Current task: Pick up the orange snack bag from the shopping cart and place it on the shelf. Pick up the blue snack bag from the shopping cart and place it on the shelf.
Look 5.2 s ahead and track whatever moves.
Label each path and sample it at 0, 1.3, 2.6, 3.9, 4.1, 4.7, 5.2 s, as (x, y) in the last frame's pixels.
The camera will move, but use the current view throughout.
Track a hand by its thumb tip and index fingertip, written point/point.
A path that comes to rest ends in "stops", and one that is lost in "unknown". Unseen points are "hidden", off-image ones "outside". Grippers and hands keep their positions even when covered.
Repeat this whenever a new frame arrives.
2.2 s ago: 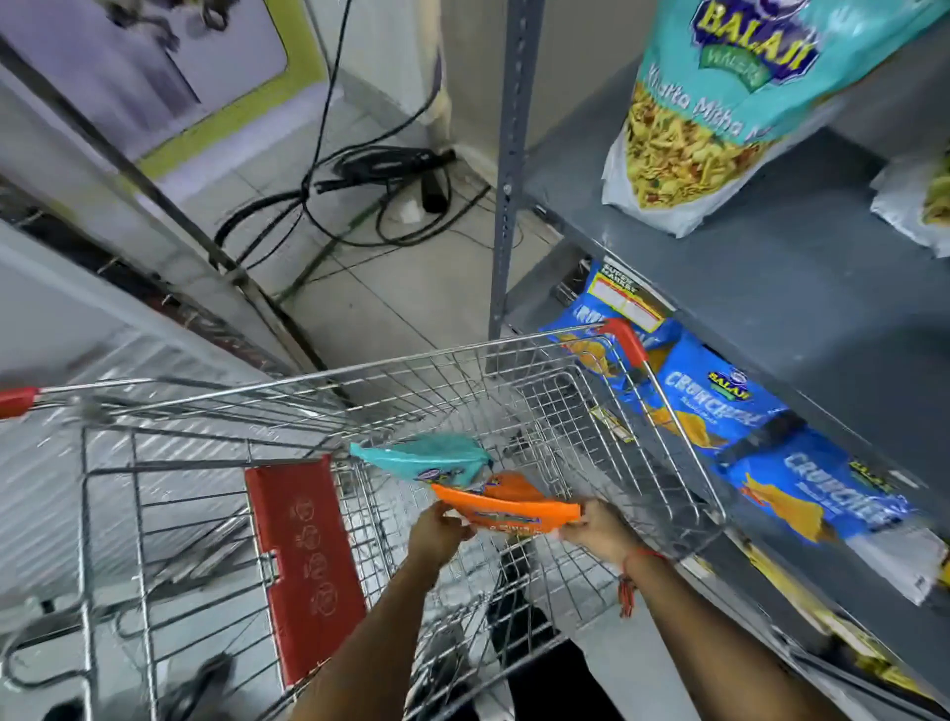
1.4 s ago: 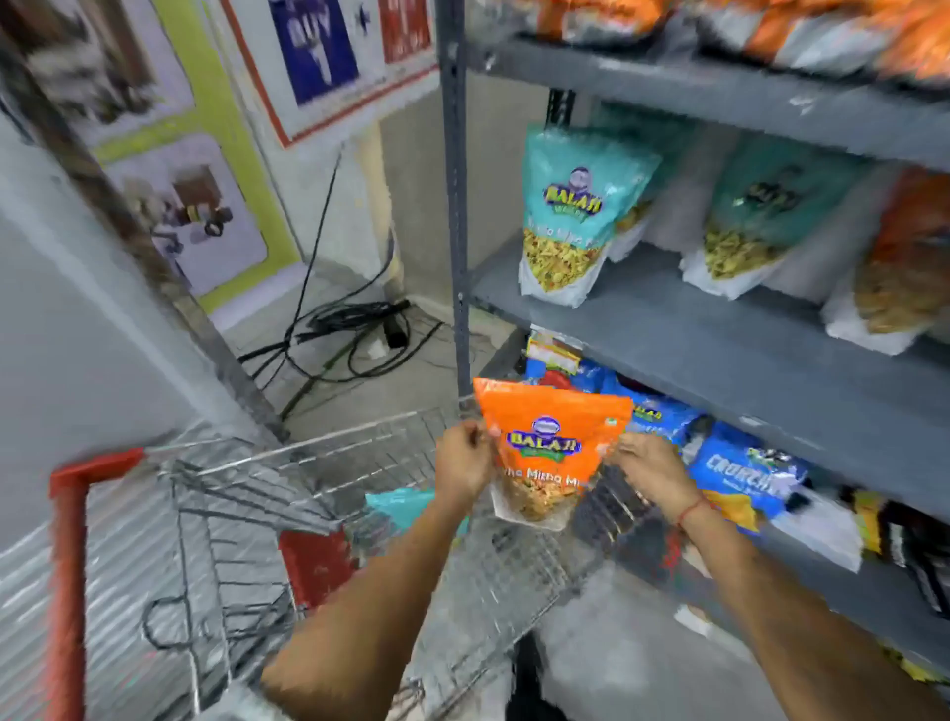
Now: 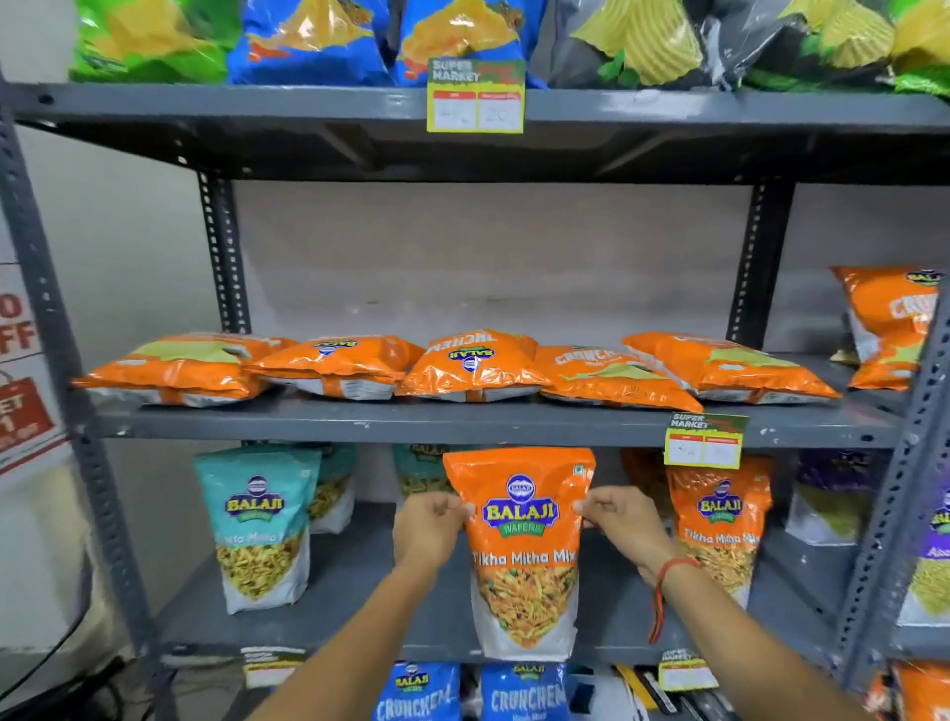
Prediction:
orange Balaji Tikha Mitha Mix pouch: (521, 547) (561, 528) stops
teal Balaji Khatta Mitha Mix pouch: outside outside outside (367, 528) (383, 538) (405, 523) (415, 535)
left hand: (473, 500)/(471, 519) (310, 550)/(300, 547) outside (299, 466)/(297, 478) (324, 495)/(325, 505) (363, 492)/(365, 493) (394, 588)/(377, 575)
right hand: (572, 502)/(572, 516) (398, 499)/(403, 494) outside (424, 466)/(431, 493) (432, 488)/(440, 511) (447, 494)/(453, 510) (422, 611)/(430, 576)

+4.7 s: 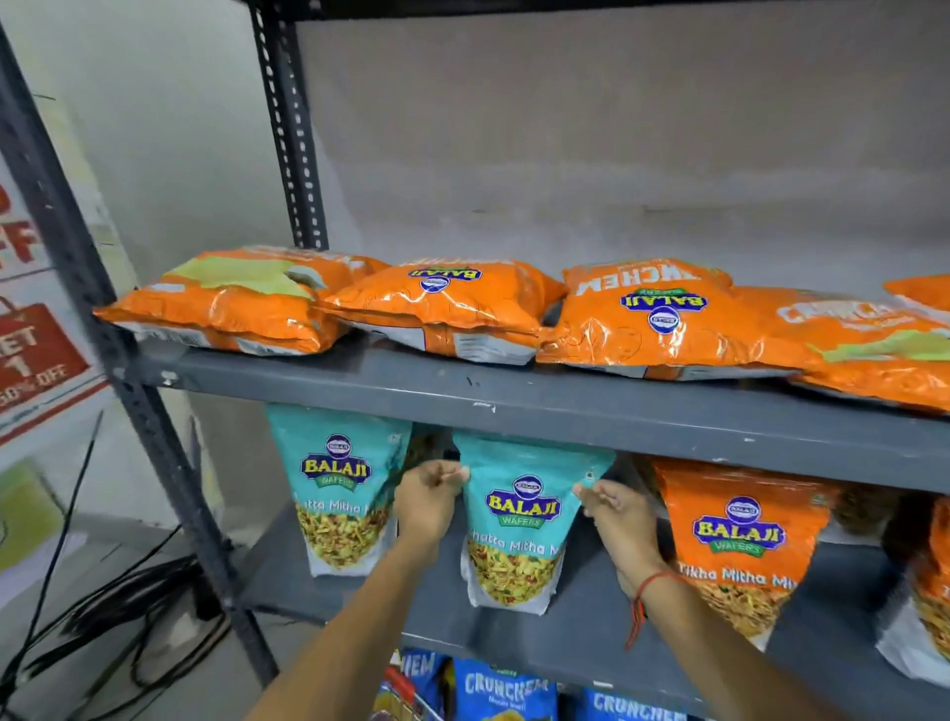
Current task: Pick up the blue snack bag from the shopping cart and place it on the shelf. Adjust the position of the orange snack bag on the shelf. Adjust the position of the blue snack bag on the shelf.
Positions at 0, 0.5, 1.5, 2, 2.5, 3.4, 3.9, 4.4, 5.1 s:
left hand: (466, 474)/(469, 478) (500, 595)/(476, 565) (668, 663)/(645, 629) (697, 622)/(672, 595) (744, 640)/(748, 638) (936, 676)/(893, 635) (857, 683)/(814, 636) (409, 649)/(384, 624) (348, 561)/(328, 523)
right hand: (576, 488)/(582, 509) (532, 623)/(539, 575) (781, 693)/(788, 667) (742, 655)/(753, 611) (828, 699)/(854, 639) outside outside outside/(538, 652) (361, 576)/(377, 538)

